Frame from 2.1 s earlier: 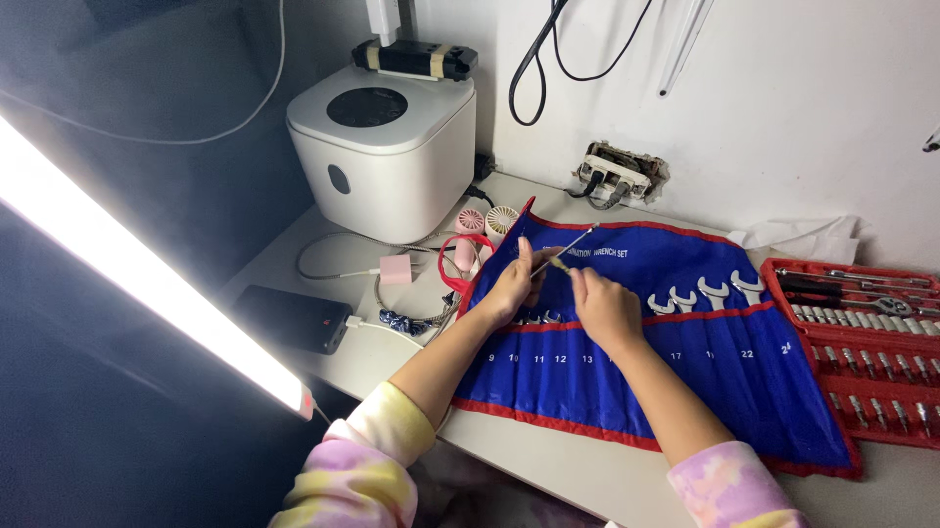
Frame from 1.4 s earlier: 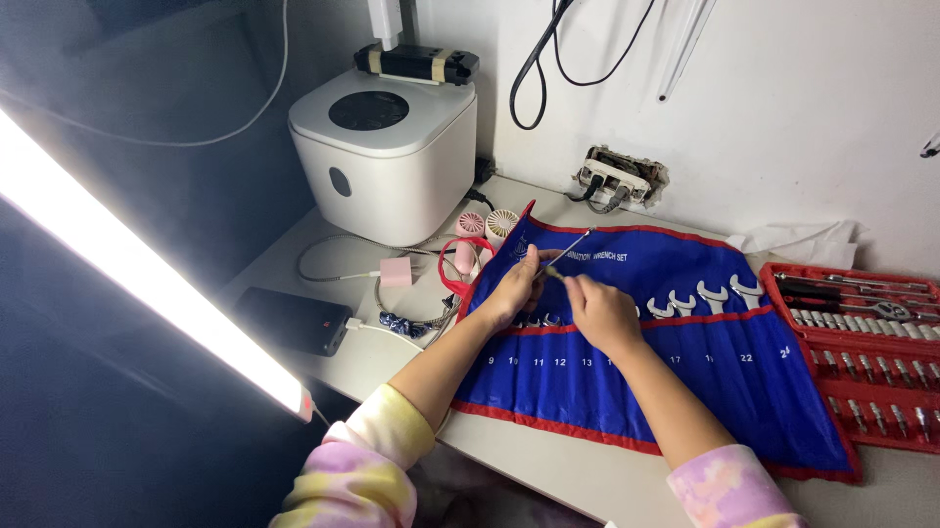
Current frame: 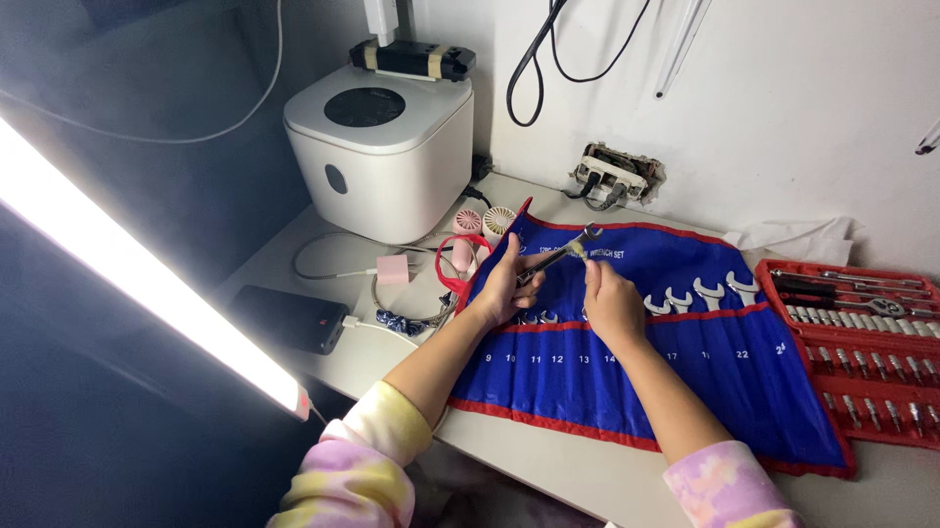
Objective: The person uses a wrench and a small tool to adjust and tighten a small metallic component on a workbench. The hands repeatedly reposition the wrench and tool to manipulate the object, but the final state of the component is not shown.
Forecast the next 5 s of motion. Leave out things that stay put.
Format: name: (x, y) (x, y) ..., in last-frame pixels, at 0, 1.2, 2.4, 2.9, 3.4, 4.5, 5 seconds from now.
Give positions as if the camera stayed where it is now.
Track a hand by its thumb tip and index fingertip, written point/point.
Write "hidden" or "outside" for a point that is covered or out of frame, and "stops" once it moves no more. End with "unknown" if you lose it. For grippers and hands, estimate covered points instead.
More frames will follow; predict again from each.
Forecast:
small yellowish brush: (583, 258) (585, 254) (561, 265) (532, 289) (561, 265) (545, 277) (539, 279)
right hand: (589, 264)/(592, 276) (590, 260)/(593, 270) (568, 271)/(579, 284) (538, 294)/(551, 297) (566, 271)/(576, 280) (551, 280)/(561, 284) (545, 285)/(552, 284)

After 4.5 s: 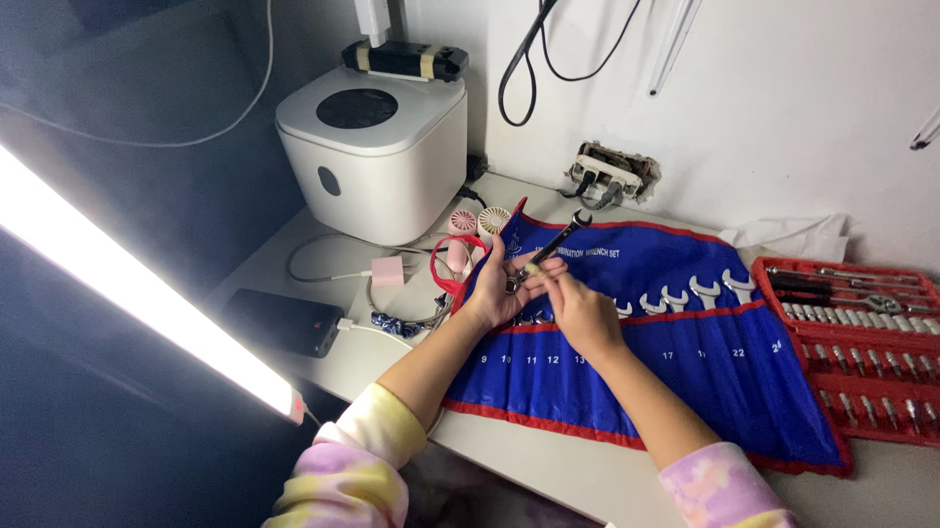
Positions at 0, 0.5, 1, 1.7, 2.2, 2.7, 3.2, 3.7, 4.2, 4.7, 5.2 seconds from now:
small yellowish brush: (542, 277) (535, 279) (523, 295) (524, 294) (528, 287) (530, 282) (522, 298) (524, 294) stops
left hand: (492, 234)/(552, 252) (490, 235)/(546, 244) stops
right hand: (548, 280)/(557, 285) (542, 285)/(549, 284) (528, 298)/(533, 297) (530, 297)/(534, 297) (527, 295)/(537, 288) (530, 291)/(539, 286) (520, 307)/(532, 302) (522, 302)/(531, 300) (530, 295)/(531, 293) (533, 291)/(539, 292) (528, 297)/(533, 294)

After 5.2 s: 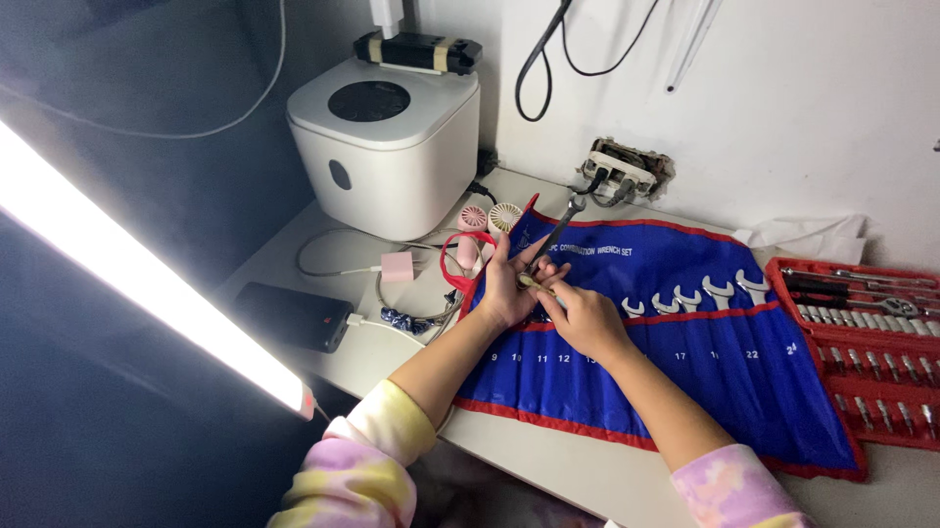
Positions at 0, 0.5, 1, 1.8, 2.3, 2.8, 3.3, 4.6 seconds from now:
right hand: (540, 295)/(545, 291) (548, 284)/(553, 282) (538, 303)/(551, 305) (535, 306)/(552, 310) (544, 295)/(547, 292) (538, 303)/(542, 292) (539, 294)/(550, 294) (535, 306)/(553, 311)

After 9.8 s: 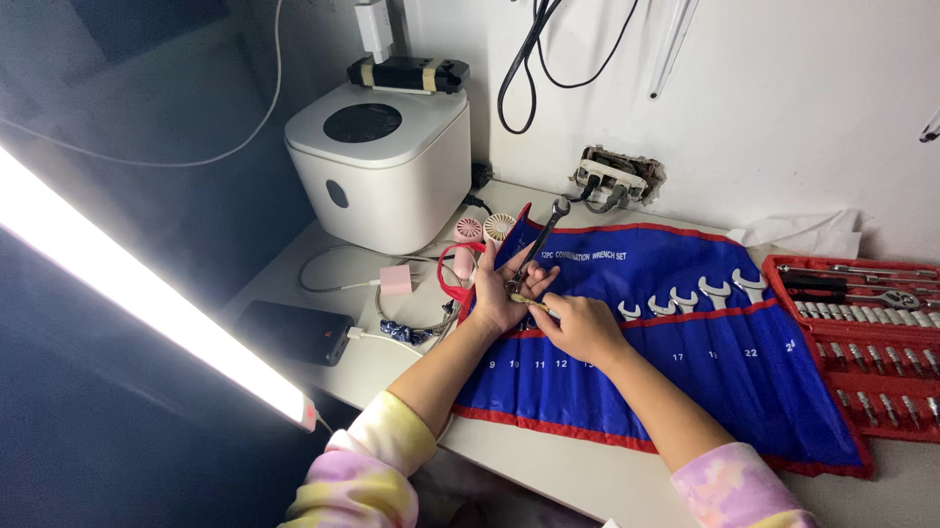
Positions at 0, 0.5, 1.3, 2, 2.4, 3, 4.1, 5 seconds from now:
small yellowish brush: (532, 302) (540, 288) (537, 293) (542, 290) (538, 303) (538, 303) (540, 301) (567, 290)
left hand: (486, 239)/(541, 245) (488, 239)/(541, 244) (495, 242)/(548, 246) (516, 249)/(550, 245) stops
right hand: (531, 310)/(553, 318) (540, 295)/(554, 305) (539, 301)/(546, 300) (542, 297)/(549, 301) (534, 309)/(546, 312) (536, 310)/(551, 314) (537, 307)/(540, 305) (547, 290)/(560, 281)

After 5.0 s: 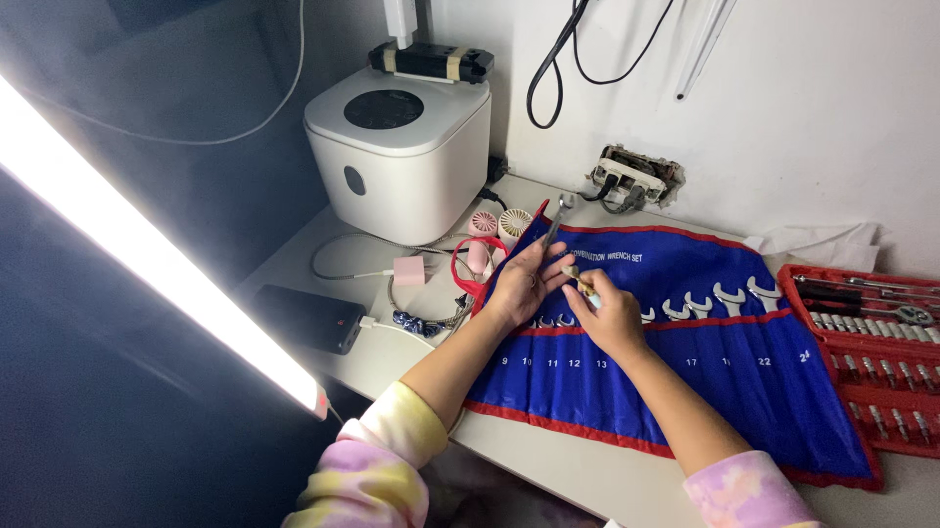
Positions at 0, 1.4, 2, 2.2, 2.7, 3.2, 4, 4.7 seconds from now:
silver combination wrench: (549, 238) (536, 227) (536, 226) (536, 226) (537, 226) (533, 226) (538, 230) (579, 247)
left hand: (535, 245)/(553, 235) (537, 247)/(543, 226) (536, 246)/(541, 225) (535, 245)/(540, 224) (534, 246)/(539, 225) (532, 245)/(536, 224) (534, 249)/(543, 229) (563, 262)/(582, 256)
right hand: (566, 288)/(579, 280) (573, 299)/(563, 260) (573, 296)/(566, 259) (573, 296)/(566, 259) (574, 300)/(565, 258) (573, 302)/(565, 258) (573, 293)/(575, 250) (582, 286)/(585, 243)

